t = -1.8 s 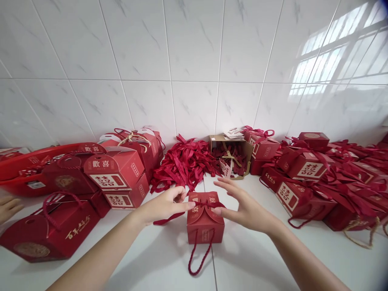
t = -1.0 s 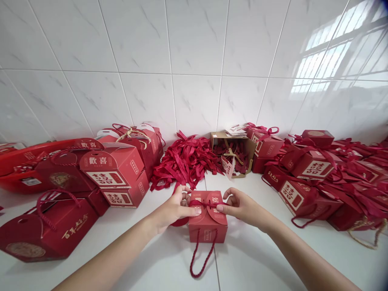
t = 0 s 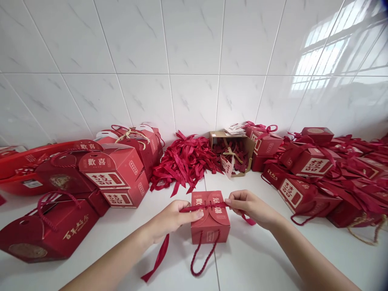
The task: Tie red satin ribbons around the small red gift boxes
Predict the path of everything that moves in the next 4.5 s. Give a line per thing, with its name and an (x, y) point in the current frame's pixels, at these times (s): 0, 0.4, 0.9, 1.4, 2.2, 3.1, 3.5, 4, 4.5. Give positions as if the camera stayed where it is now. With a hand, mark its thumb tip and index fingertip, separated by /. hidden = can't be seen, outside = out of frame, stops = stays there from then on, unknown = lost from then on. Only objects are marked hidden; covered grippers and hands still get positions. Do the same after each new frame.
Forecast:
red satin ribbon: (210, 206) (224, 200) (217, 194) (206, 190) (202, 194) (203, 194) (209, 186) (209, 197) (206, 195)
left hand: (206, 212)/(203, 215) (210, 213)/(207, 201) (203, 188)/(206, 185) (199, 188)/(198, 192) (199, 193)/(184, 201) (206, 188)/(202, 205) (202, 175)/(212, 169) (205, 191)/(202, 195) (203, 197)/(201, 197)
right hand: (226, 201)/(235, 211) (235, 200)/(235, 209) (224, 197)/(220, 201) (205, 195)/(202, 198) (206, 196)/(208, 204) (206, 200)/(202, 202) (202, 198)/(205, 208) (206, 192)/(209, 201) (206, 196)/(209, 197)

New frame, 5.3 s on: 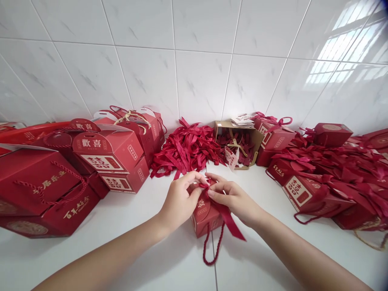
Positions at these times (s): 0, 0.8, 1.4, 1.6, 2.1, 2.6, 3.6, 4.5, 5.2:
small red gift box with rope handle: (207, 214) (203, 211) (201, 212) (202, 210) (200, 209) (200, 210) (202, 211) stops
red satin ribbon: (210, 192) (207, 192) (204, 194) (204, 193) (202, 198) stops
left hand: (200, 187)/(207, 185) (203, 188)/(206, 188) (200, 193)/(203, 191) (199, 192)/(204, 187) (192, 185)/(199, 181) (193, 193)/(196, 192) (201, 187)/(196, 197) (207, 184)/(201, 191) (208, 190)/(200, 195)
right hand: (206, 191)/(205, 202) (218, 187)/(215, 183) (213, 193)/(201, 187) (217, 189)/(203, 189) (216, 198)/(196, 201) (215, 199)/(196, 204) (219, 198)/(198, 206) (218, 198)/(198, 204) (220, 191)/(210, 196)

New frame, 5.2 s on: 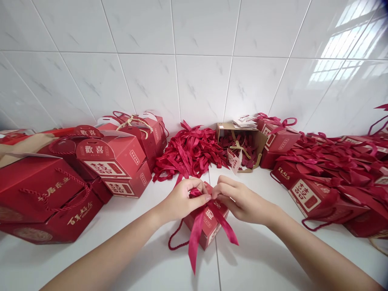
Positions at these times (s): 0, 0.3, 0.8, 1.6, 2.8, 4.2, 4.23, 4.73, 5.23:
left hand: (211, 196)/(202, 201) (211, 198)/(190, 197) (211, 198)/(191, 198) (212, 202)/(190, 194) (211, 200)/(200, 202) (208, 203)/(193, 200) (207, 202)/(193, 199) (203, 189)/(192, 202) (201, 190)/(187, 199)
right hand: (223, 197)/(213, 203) (227, 197)/(223, 201) (230, 194)/(225, 195) (219, 195)/(224, 197) (222, 187)/(231, 194) (226, 193)/(230, 197) (226, 191)/(227, 193) (206, 204)/(202, 202) (206, 204)/(207, 208)

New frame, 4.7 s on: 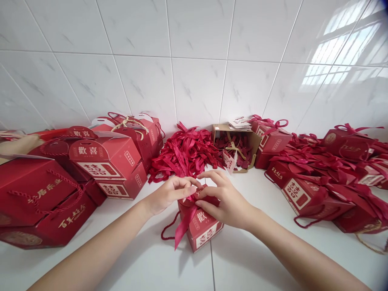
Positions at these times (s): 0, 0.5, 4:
left hand: (197, 189)/(186, 202) (196, 190)/(181, 199) (193, 169)/(193, 172)
right hand: (200, 203)/(196, 202) (201, 204)/(201, 207) (276, 126)/(266, 127)

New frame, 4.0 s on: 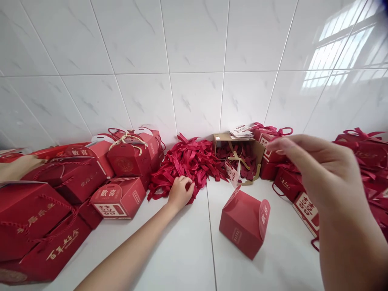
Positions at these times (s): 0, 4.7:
small red gift box with rounded flaps: (244, 222) (217, 195)
left hand: (195, 184)/(194, 187) (208, 188)/(213, 180)
right hand: (282, 145)/(271, 144) (255, 185)/(260, 196)

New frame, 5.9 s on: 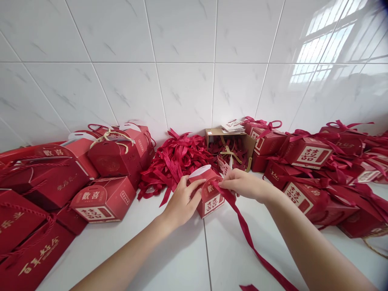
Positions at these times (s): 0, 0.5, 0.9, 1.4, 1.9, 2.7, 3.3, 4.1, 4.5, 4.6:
small red gift box with rounded flaps: (208, 192) (210, 199) (208, 200) (208, 201) (207, 201) (217, 213) (217, 214) (217, 208) (207, 205) (207, 205)
red satin ribbon: (245, 230) (245, 230) (240, 229) (239, 227) (240, 225) (240, 221) (241, 223) (236, 223) (206, 191) (205, 191)
left hand: (201, 187)/(206, 180) (207, 196)/(207, 182) (203, 184)/(208, 183) (199, 177)/(203, 175) (196, 180)/(197, 175) (199, 195)/(200, 181) (201, 183)/(202, 192) (202, 191)/(196, 192) (185, 186)/(186, 185) (186, 182)/(187, 186)
right hand: (220, 186)/(232, 195) (216, 188)/(231, 191) (213, 186)/(227, 192) (210, 178)/(207, 179) unknown

